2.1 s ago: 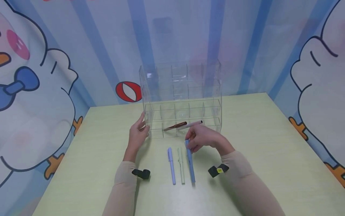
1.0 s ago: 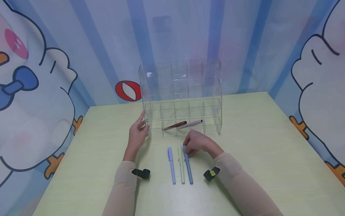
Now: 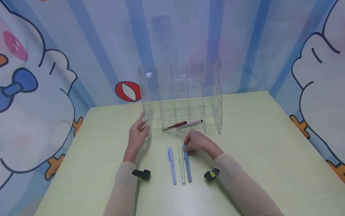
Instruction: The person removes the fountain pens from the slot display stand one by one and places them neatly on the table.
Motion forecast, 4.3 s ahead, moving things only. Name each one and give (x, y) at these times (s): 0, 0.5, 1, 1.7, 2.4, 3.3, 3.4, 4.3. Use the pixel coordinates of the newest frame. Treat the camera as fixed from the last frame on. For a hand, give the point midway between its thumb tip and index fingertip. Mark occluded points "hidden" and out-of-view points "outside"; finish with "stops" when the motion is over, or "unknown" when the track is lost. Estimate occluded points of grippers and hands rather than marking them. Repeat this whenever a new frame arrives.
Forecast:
right hand: (184, 146) (183, 146) (184, 143) (185, 135) (185, 126) (190, 118) (189, 118) (189, 123)

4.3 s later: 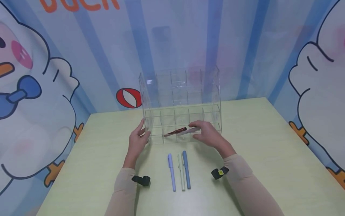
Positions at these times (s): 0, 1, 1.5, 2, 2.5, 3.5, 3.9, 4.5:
pale pink fountain pen: (190, 131) (190, 131) (191, 129) (193, 124) (194, 119) (200, 114) (200, 115) (200, 118)
right hand: (189, 129) (189, 128) (189, 126) (192, 118) (195, 112) (203, 105) stops

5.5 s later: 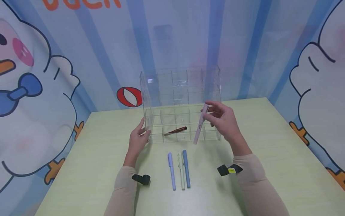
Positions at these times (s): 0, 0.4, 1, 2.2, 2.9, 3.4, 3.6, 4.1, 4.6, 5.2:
pale pink fountain pen: (201, 124) (200, 130) (200, 139) (197, 152) (196, 161) (195, 163) (195, 163) (194, 165) (193, 168) (193, 168)
right hand: (201, 109) (199, 115) (196, 123) (192, 135) (190, 143) (190, 146) (190, 146) (190, 147) (188, 150) (188, 151)

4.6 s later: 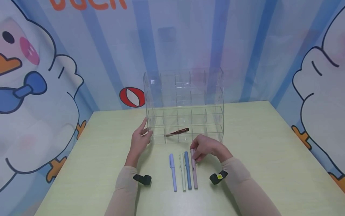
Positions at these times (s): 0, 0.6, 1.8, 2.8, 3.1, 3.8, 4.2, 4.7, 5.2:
right hand: (190, 151) (190, 153) (190, 153) (190, 151) (191, 150) (191, 138) (190, 135) (187, 131) (186, 128)

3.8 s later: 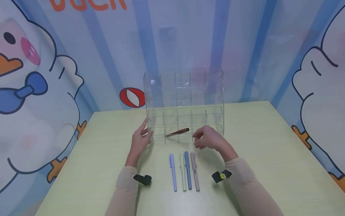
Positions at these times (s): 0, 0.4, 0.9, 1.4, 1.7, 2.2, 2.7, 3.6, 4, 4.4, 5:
dark red fountain pen: (178, 132) (178, 132) (178, 132) (178, 132) (178, 132) (178, 132) (178, 132) (178, 132) (178, 132) (178, 131) (183, 124)
right hand: (191, 138) (190, 135) (187, 131) (186, 128) (184, 128) (183, 128) (182, 129) (180, 130) (180, 130) (181, 128) (188, 120)

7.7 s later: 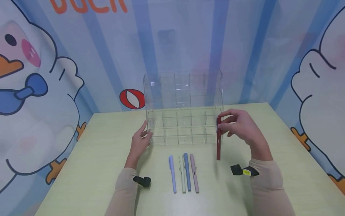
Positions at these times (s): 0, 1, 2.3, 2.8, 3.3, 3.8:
dark red fountain pen: (219, 138) (215, 156) (204, 169) (203, 171) stops
right hand: (214, 121) (208, 138) (199, 151) stops

